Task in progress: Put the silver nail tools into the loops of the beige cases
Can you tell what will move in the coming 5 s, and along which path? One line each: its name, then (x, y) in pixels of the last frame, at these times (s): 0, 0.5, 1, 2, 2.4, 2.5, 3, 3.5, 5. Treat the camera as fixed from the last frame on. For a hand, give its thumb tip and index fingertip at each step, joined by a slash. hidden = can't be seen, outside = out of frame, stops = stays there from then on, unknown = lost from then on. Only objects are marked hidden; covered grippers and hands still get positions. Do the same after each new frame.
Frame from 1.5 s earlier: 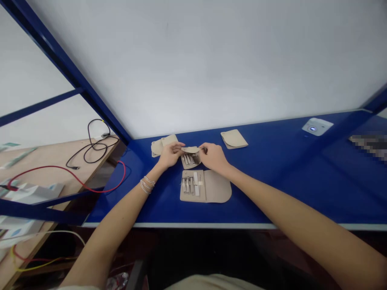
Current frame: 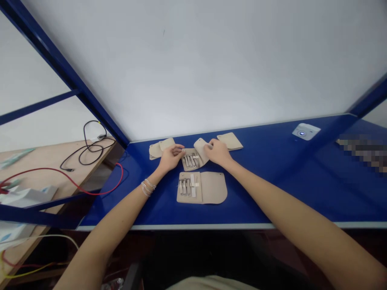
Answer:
left hand: (186, 152)/(184, 149) (184, 153)/(184, 149) (185, 162)/(184, 159) (185, 173)/(183, 174) (184, 175)/(181, 175) (185, 175)/(181, 175) (185, 174)/(183, 170) stops
right hand: (207, 145)/(208, 149) (209, 146)/(210, 148) (212, 150)/(212, 144) (198, 161)/(197, 159) stops

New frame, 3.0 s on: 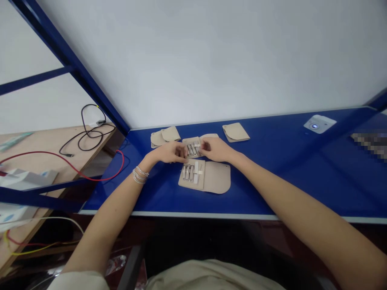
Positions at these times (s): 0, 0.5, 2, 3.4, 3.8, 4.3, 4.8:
thin silver nail tool: hidden hidden (200, 148) (198, 163) stops
right hand: (202, 151)/(203, 150) (202, 152)/(202, 151) (201, 150)/(202, 149) (202, 166)/(200, 167) stops

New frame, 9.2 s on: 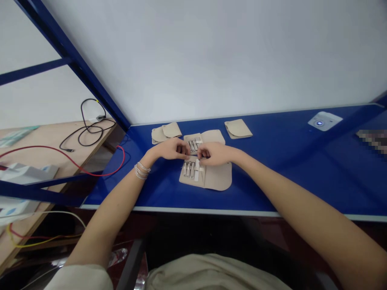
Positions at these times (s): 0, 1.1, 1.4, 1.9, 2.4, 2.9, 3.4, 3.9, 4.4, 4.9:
thin silver nail tool: (198, 163) (201, 160) (201, 160) (201, 159) (201, 159) (201, 158) (201, 158) (201, 156) (200, 152) (201, 146)
right hand: (201, 164)/(201, 160) (202, 163)/(205, 160) (202, 161)/(204, 159) (202, 161)/(204, 158) (202, 161)/(205, 158) (202, 161)/(205, 158) (201, 161)/(204, 158) (201, 160)/(202, 156) (202, 159)/(201, 155) (202, 153)/(201, 150)

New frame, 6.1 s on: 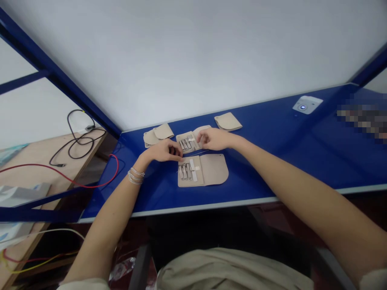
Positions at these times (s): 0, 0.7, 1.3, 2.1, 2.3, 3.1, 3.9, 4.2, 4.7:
left hand: (184, 161)/(181, 159) (185, 162)/(181, 159) (185, 161)/(181, 159) (184, 161)/(182, 159) (185, 161)/(182, 159) (190, 150)/(181, 151) (190, 156)/(182, 157) (188, 162)/(181, 160) (185, 156)/(185, 152)
right hand: (205, 149)/(198, 144) (200, 148)/(197, 143) (196, 147)/(197, 144) (199, 154)/(198, 155) (199, 150)/(198, 152) (200, 150)/(199, 151) (198, 159)/(193, 155) (197, 159)/(191, 153) (192, 154)/(190, 142)

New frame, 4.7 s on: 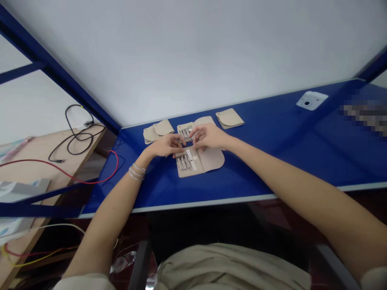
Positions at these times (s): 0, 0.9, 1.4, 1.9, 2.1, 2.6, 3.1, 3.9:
thin silver nail tool: (194, 146) (193, 153) (193, 153) (193, 153) (193, 153) (193, 153) (194, 153) (193, 160)
right hand: (192, 151)/(191, 138) (189, 151)/(189, 142) (191, 152)/(191, 149) (193, 151)/(192, 149) (193, 151)/(192, 149) (193, 150)/(192, 149) (193, 151)/(192, 151) (186, 161)/(185, 153)

